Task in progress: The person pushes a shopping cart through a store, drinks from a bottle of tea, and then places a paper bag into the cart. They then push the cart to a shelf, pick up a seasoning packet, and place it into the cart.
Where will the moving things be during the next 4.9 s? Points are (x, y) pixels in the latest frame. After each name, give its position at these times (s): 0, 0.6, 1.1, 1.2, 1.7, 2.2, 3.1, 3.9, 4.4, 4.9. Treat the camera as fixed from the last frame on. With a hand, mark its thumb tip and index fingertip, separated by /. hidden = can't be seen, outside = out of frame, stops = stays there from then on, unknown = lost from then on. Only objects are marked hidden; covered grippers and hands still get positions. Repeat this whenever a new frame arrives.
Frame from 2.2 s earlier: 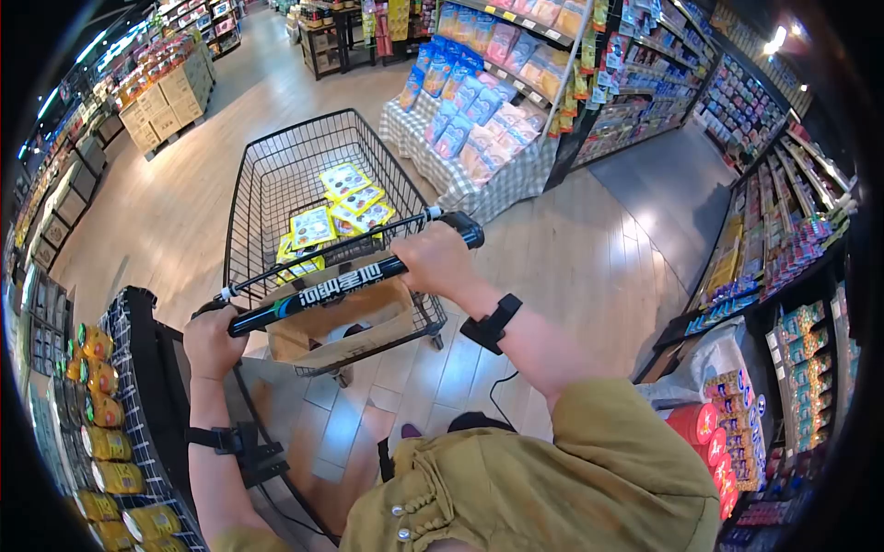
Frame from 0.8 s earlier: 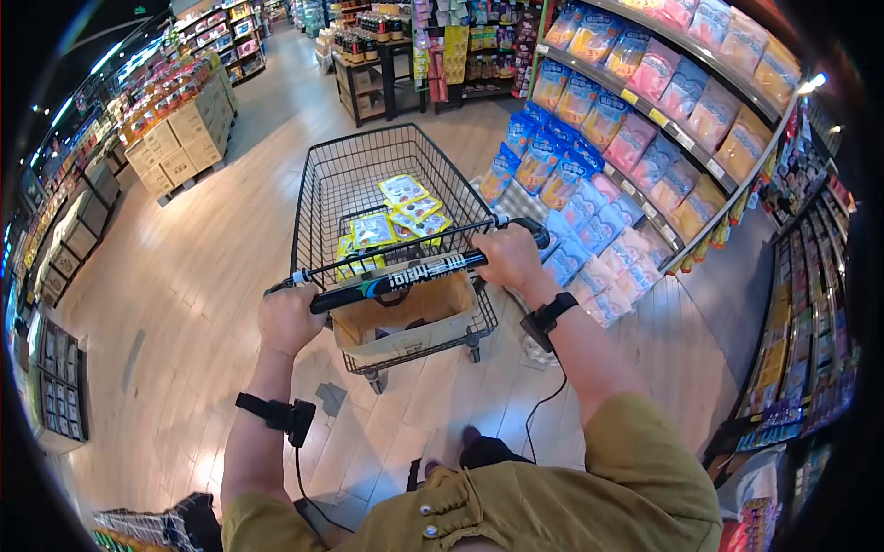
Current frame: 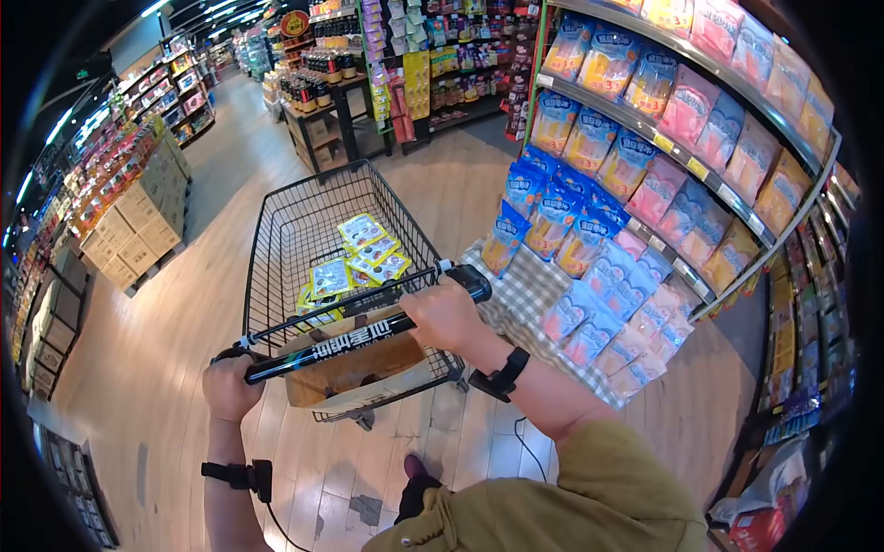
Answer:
black wire shopping cart: (345, 276) (311, 179) (316, 134) (313, 131) (336, 102) (370, 78) (421, 56) (466, 48) (503, 50) (519, 46)
left hand: (259, 369)/(251, 370) (230, 249)/(224, 247) (245, 181)/(241, 180) (248, 172)/(244, 171) (278, 131)/(274, 129) (314, 100)/(310, 98) (376, 68)/(376, 65) (433, 52)/(433, 49) (468, 51)/(468, 48) (495, 48)/(494, 46)
right hand: (416, 320)/(418, 314) (338, 235)/(341, 227) (324, 180)/(324, 173) (321, 175)/(322, 163) (333, 130)/(332, 128) (360, 100)/(359, 98) (411, 72)/(411, 70) (460, 62)/(462, 58) (497, 61)/(499, 56) (523, 58)/(524, 56)

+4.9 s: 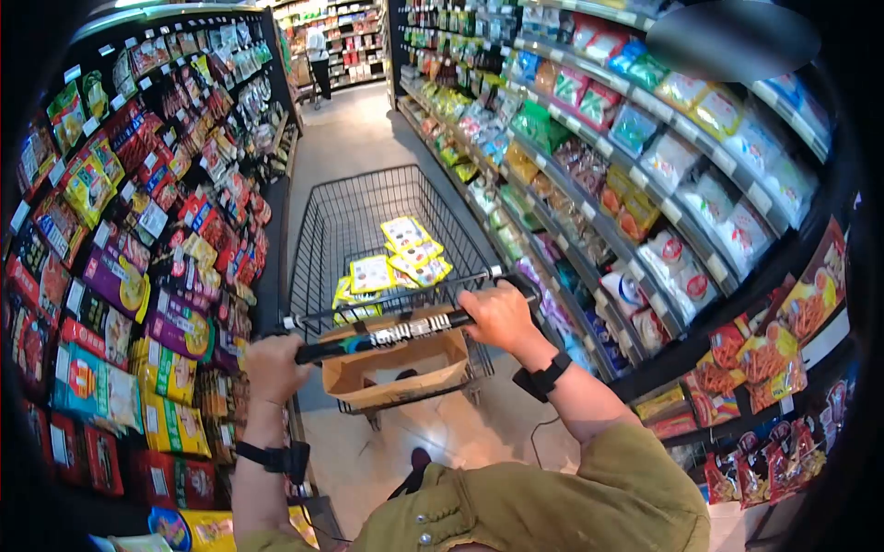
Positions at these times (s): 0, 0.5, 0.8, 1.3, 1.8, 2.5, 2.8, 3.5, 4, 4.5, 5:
black wire shopping cart: (384, 269) (369, 184) (374, 147) (362, 116) (346, 98) (350, 80) (341, 77) (347, 66) (338, 64) (343, 63) (350, 58)
left hand: (305, 355)/(296, 353) (314, 238)/(306, 239) (327, 197)/(321, 193) (325, 149)/(321, 147) (318, 121)/(316, 118) (318, 100)/(317, 97) (314, 94)/(313, 92) (316, 87)/(316, 84) (327, 77)/(326, 74) (343, 68)/(343, 64) (363, 64)/(362, 59)
right hand: (467, 318)/(474, 309) (439, 218)/(441, 206) (431, 175)/(431, 163) (406, 131)/(406, 124) (383, 108)/(384, 103) (370, 90)/(369, 85) (363, 85)/(362, 80) (367, 72)/(365, 69) (368, 64)/(369, 63) (383, 60)/(380, 56) (365, 60)/(367, 63)

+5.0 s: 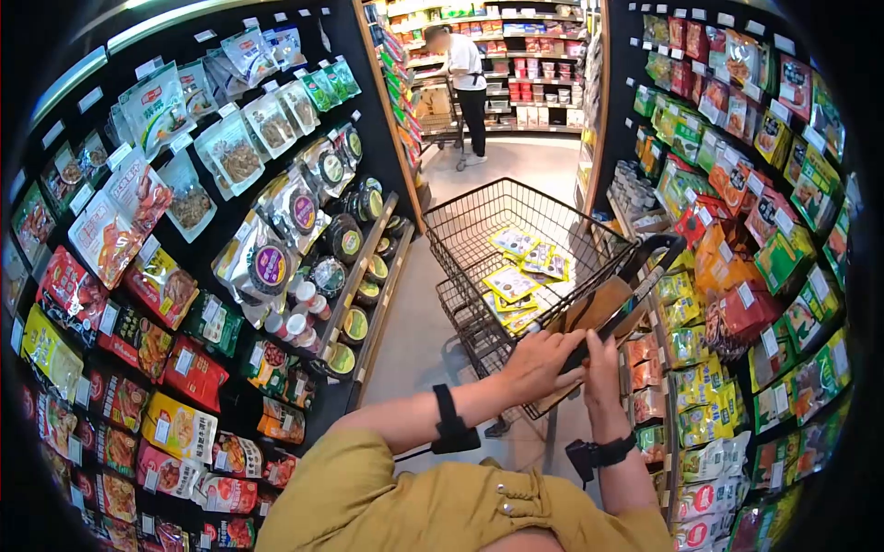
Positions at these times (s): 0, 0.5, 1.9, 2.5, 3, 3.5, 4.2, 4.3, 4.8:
black wire shopping cart: (532, 279) (528, 268) (533, 244) (550, 243) (543, 246) (528, 240) (531, 244) stops
left hand: (577, 373)/(581, 332) (604, 361)/(616, 319) (443, 257)/(454, 241) (468, 270)/(465, 262) (506, 295)/(506, 287) (538, 293)/(532, 289) (553, 292)/(544, 288) (553, 294)/(545, 289) (562, 296)/(555, 290)
right hand: (592, 333)/(591, 330) (629, 307)/(625, 306) (626, 311)/(659, 295) (669, 267)/(684, 258) (640, 206)/(644, 189) (659, 200)/(654, 177) (754, 307)/(753, 272) (754, 308)/(755, 274) (740, 306)/(746, 278)

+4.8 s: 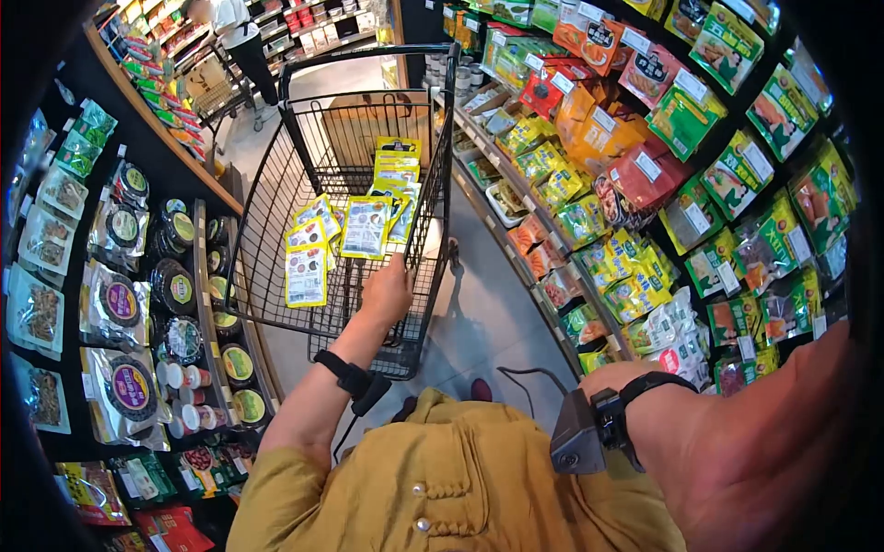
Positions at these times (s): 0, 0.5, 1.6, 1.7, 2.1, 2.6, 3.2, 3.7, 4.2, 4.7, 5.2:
black wire shopping cart: (348, 221) (357, 220) (399, 214) (418, 204) (437, 196) (416, 196) (416, 158) (430, 147) (450, 144) (460, 141) (459, 139)
left hand: (410, 272)/(399, 266) (424, 270)/(413, 267) (382, 358)/(387, 344) (388, 355)/(394, 343) (433, 334)/(432, 326) (485, 286)/(474, 276) (396, 270)/(394, 267) (402, 297)/(400, 280) (422, 294)/(424, 272) (449, 295)/(458, 273) (449, 294)/(456, 274)
right hand: (761, 512)/(790, 491) (743, 435)/(777, 410) (446, 315)/(437, 297) (450, 307)/(444, 296) (483, 274)/(476, 271) (514, 246)/(509, 213) (521, 221)/(507, 188) (526, 213)/(509, 182) (546, 211)/(527, 179) (555, 210)/(540, 181) (554, 209)/(539, 178)

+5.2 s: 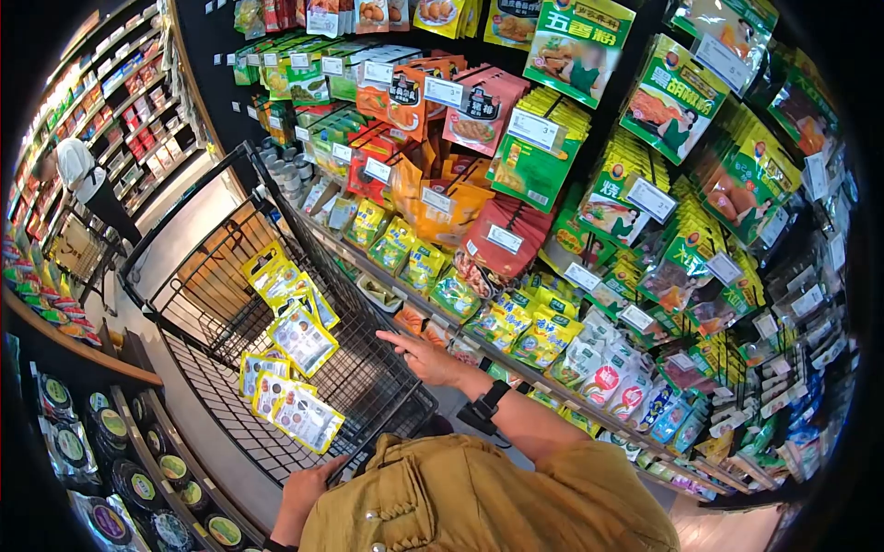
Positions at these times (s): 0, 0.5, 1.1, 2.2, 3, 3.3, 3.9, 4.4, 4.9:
black wire shopping cart: (279, 328) (264, 323) (242, 313) (248, 267) (221, 276) (228, 267) (232, 244) stops
left hand: (345, 484)/(342, 459) (337, 468)/(336, 447) (311, 453)/(309, 433) (277, 411)/(280, 399) (259, 384)/(268, 362) (260, 374)/(268, 355) (262, 373)/(263, 356) (259, 379)/(265, 358) (260, 381)/(268, 358)
right hand: (408, 355)/(378, 333) (397, 340)/(367, 317) (364, 326)/(337, 300) (341, 295)/(314, 272) (319, 268)/(308, 250) (323, 259)/(304, 244) (338, 93)/(351, 75) outside (450, 16)/(476, 15)

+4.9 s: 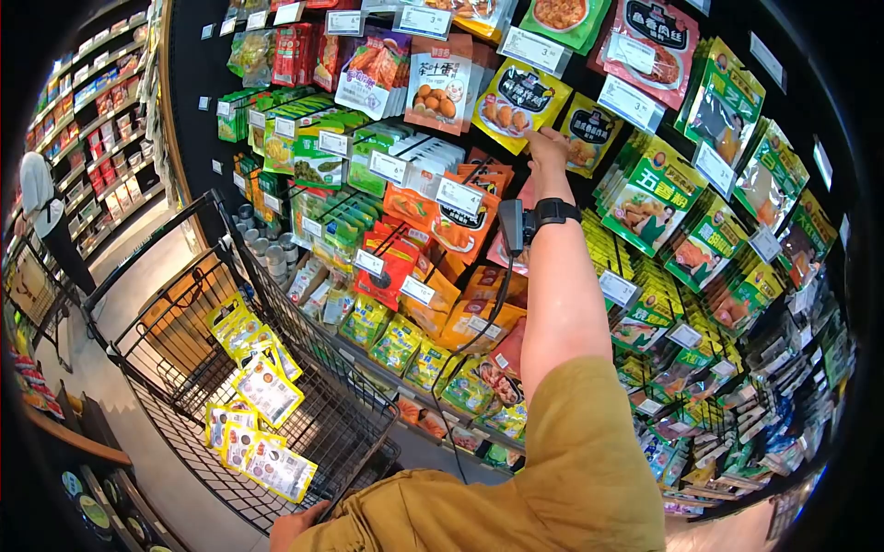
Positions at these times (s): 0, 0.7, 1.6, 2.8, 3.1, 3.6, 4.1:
black wire shopping cart: (246, 379) (251, 376) (250, 381) (231, 402) (236, 402) (227, 433) (227, 433)
yellow fried chicken seasoning packet: (519, 105) (512, 103) (504, 102) (315, 324) (283, 379) (232, 419) (243, 411)
left hand: (329, 530)/(327, 503) (326, 520)/(323, 495) (329, 526)/(320, 504) (334, 520)/(324, 502) (317, 507)/(313, 494) (233, 454)/(229, 433) (244, 435)/(242, 417)
right hand: (522, 127)/(541, 128) (508, 114)/(516, 114) (526, 99)/(523, 91) (343, 329)/(330, 318) (305, 375)/(294, 370) (252, 414)/(239, 411) (276, 418)/(262, 410)

